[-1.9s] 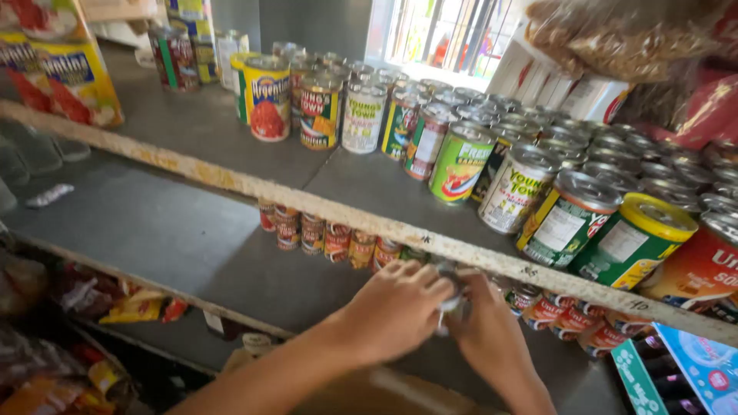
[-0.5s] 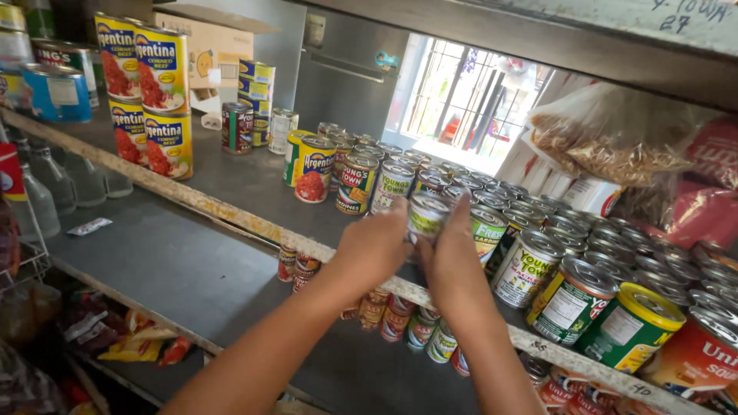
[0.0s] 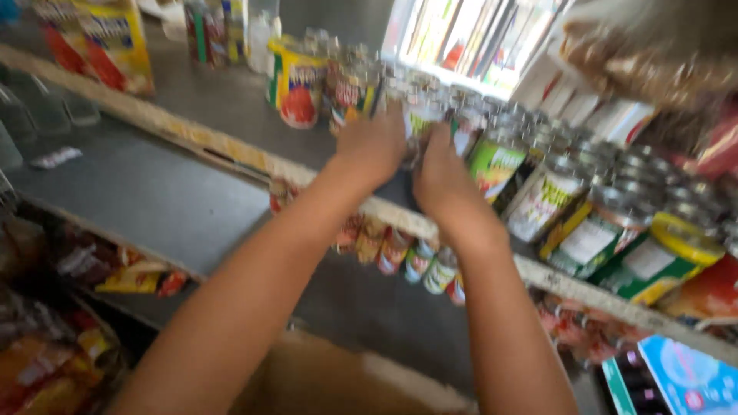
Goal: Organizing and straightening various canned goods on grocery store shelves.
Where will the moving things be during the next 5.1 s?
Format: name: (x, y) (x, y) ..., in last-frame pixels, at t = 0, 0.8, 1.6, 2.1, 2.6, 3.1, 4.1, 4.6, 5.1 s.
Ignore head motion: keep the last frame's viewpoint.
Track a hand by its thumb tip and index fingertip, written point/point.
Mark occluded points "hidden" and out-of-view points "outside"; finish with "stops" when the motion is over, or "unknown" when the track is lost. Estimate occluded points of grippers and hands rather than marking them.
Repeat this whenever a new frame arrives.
white Young's Town mackerel can: (422, 124) (407, 140) stops
green 555 sardines can: hidden (438, 277) (435, 296) (433, 308) (525, 212) (461, 188) (440, 154) stops
left hand: (395, 132)/(391, 116) (432, 280)/(442, 263) (424, 280)/(430, 261) (418, 311)/(423, 292) (482, 312)/(513, 214) (452, 251)/(460, 193) (437, 194)/(454, 164) (416, 321)/(426, 319) (385, 252)/(388, 239)
right hand: (429, 155)/(430, 137) (464, 294)/(460, 276) (433, 273)/(436, 271) (433, 330)/(445, 297) (506, 249)/(560, 205) (489, 220)/(512, 209) (448, 196)/(452, 173) (450, 314)/(435, 303) (404, 265)/(408, 257)

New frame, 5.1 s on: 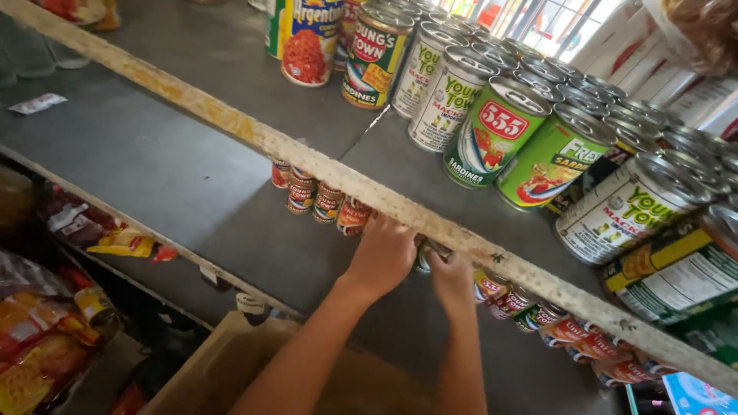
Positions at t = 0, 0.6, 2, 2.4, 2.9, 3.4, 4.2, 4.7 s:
yellow and red 555 can: hidden hidden (456, 123) (438, 94) (405, 91) stops
orange-red Uni Pak can: hidden hidden hidden hidden hidden hidden (380, 168) (377, 200)
gold 555 can: hidden hidden hidden hidden hidden hidden (408, 200) (413, 219)
left hand: (412, 238)/(418, 223) (413, 241)/(419, 227) (440, 216)/(425, 153) (429, 206)/(432, 158) (431, 190)/(417, 176) (441, 249)/(443, 200) (382, 198)/(388, 169) (372, 216)/(377, 193)
right hand: (429, 249)/(434, 240) (425, 235)/(428, 229) (450, 175)/(505, 147) (454, 170)/(454, 138) (464, 198)/(457, 151) (517, 332)/(530, 306) (410, 226)/(425, 188) (412, 226)/(432, 219)

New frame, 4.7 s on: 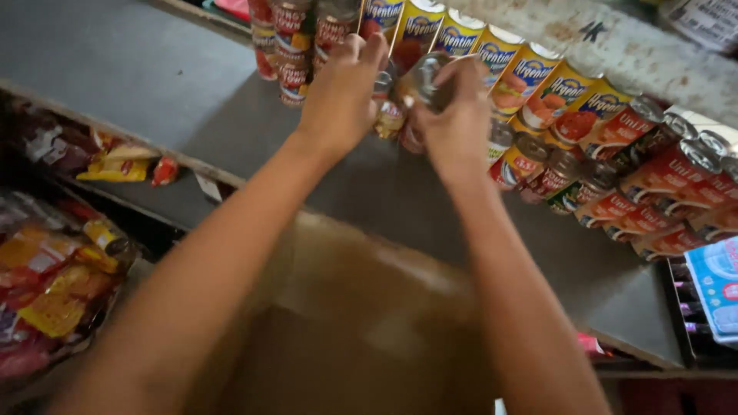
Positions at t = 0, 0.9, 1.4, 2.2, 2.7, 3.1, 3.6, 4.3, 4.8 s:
orange-red Uni Pak can: (378, 83) (379, 191) (366, 197) (366, 197) (366, 197) (366, 197) (365, 204) hidden hidden
gold 555 can: (422, 83) (436, 223) (415, 224) (415, 224) (415, 224) (415, 224) (413, 236) (346, 204) (254, 165)
dark red Young's Town sardines can: (293, 29) (293, 29) (293, 29) (294, 28) (380, 102) (381, 150) (385, 149) (333, 130) (211, 84)
red and green Young's Town sardines can: (334, 32) (334, 32) (334, 32) (334, 54) (440, 141) (459, 179) (452, 179) (384, 143) (276, 96)
left hand: (373, 92)/(376, 55) (380, 201)/(378, 161) (329, 83)/(317, 46) (294, 40)/outside (396, 110)/(370, 35) (397, 166)/(366, 94) (388, 195)/(373, 139) (340, 172)/(307, 116) (230, 126)/(172, 78)
right hand: (422, 100)/(446, 80) (432, 221)/(463, 186) (408, 122)/(422, 84) (320, 66)/(336, 47) (429, 120)/(480, 77) (436, 185)/(485, 142) (412, 219)/(439, 183) (343, 186)/(371, 140) (257, 143)/(277, 106)

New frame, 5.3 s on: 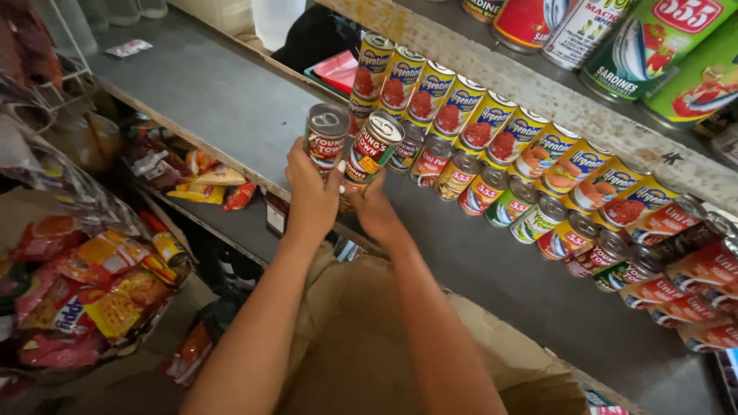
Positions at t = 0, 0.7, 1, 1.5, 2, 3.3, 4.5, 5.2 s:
gold 555 can: (348, 199) (348, 174) (348, 161) stops
dark red Young's Town sardines can: (326, 138) (389, 179) (399, 217) (382, 197) (347, 186) stops
red and green Young's Town sardines can: (372, 148) (459, 198) (443, 234) (421, 243) (399, 200) stops
green 555 sardines can: (511, 203) (511, 203) (511, 203) (511, 203) (511, 203) (532, 240) hidden (395, 201)
white Young's Town mackerel can: (537, 219) (537, 219) (537, 219) (537, 219) (537, 219) (561, 260) (430, 239) (412, 225)
left hand: (339, 168)/(303, 136) (405, 202)/(362, 157) (410, 239)/(385, 197) (381, 225)/(394, 191) (362, 210)/(369, 165) (528, 236)/(551, 210) (412, 207)/(422, 205) (528, 227)/(551, 213)
right hand: (347, 188)/(372, 159) (434, 219)/(476, 198) (424, 256)/(460, 213) (408, 255)/(439, 219) (405, 249)/(413, 216) (550, 259)/(586, 242) (441, 258)/(456, 216) (582, 257)/(588, 237)

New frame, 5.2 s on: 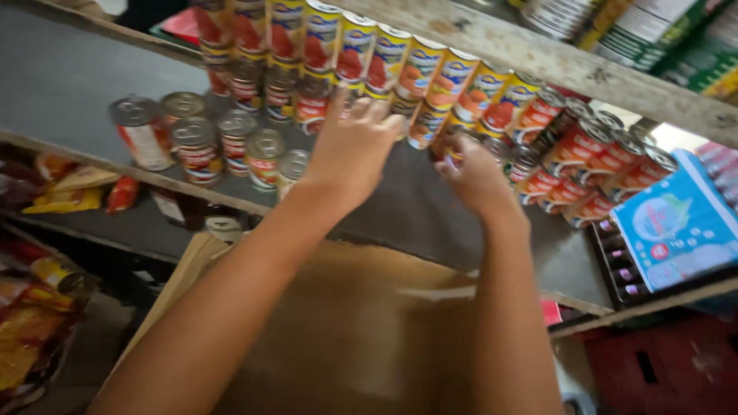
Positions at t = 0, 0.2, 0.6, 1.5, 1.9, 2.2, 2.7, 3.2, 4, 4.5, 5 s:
yellow and red 555 can: (454, 148) (454, 148) (452, 139) hidden hidden hidden (323, 169) stops
maroon Young's Town can: (494, 152) (494, 152) (482, 157) (397, 190) (355, 192) (356, 187) (357, 177) stops
open brown cardboard box: (334, 334) (334, 334) (334, 334) (334, 334) (334, 334) (334, 334) (343, 361) (350, 338) stops
orange-red Uni Pak can: (577, 146) (577, 146) (577, 146) (577, 146) (577, 146) (577, 146) (577, 146) (577, 146) (506, 176) (454, 198) (390, 212)
orange-red Uni Pak can: (610, 159) (610, 159) (610, 159) (610, 159) (610, 159) (610, 159) (610, 159) (610, 159) (604, 165) (500, 214) (423, 219)
left hand: (376, 143)/(393, 124) (456, 152)/(475, 133) (458, 165)/(477, 138) (360, 180)/(358, 173) (324, 175)/(321, 169) (358, 179)/(360, 157) (351, 294)/(363, 291) (478, 191)/(491, 170) (561, 165)/(594, 129) (469, 192)/(475, 146) (391, 208)/(402, 181)
right hand: (439, 164)/(442, 144) (508, 174)/(514, 148) (497, 193)/(511, 160) (401, 199)/(411, 169) (351, 201)/(362, 165) (389, 199)/(403, 169) (430, 319)/(413, 305) (547, 182)/(536, 162) (605, 159)/(617, 157) (508, 213)/(533, 184) (425, 215)/(439, 183)

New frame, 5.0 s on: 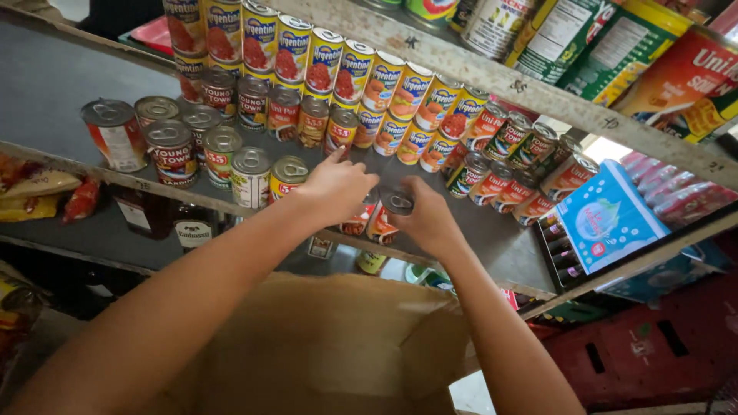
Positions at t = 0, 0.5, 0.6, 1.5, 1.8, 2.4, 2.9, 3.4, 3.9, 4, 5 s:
dark green Young's Town sardines can: (467, 175) (467, 175) (467, 175) (478, 166) (519, 180) outside outside outside outside outside outside
orange-red Uni Pak squid can: (568, 176) (568, 176) (568, 176) (583, 155) (594, 162) outside outside outside outside outside outside
left hand: (358, 207)/(369, 182) (425, 196)/(442, 149) (451, 179)/(470, 142) (479, 176)/(492, 153) (512, 195)/(523, 155) outside outside outside (396, 6)/outside outside (366, 14)/outside
right hand: (390, 212)/(403, 184) (469, 192)/(476, 168) (508, 187)/(517, 167) (573, 166)/(586, 162) (572, 168)/(594, 162) outside outside outside outside outside (451, 147)/(448, 126)

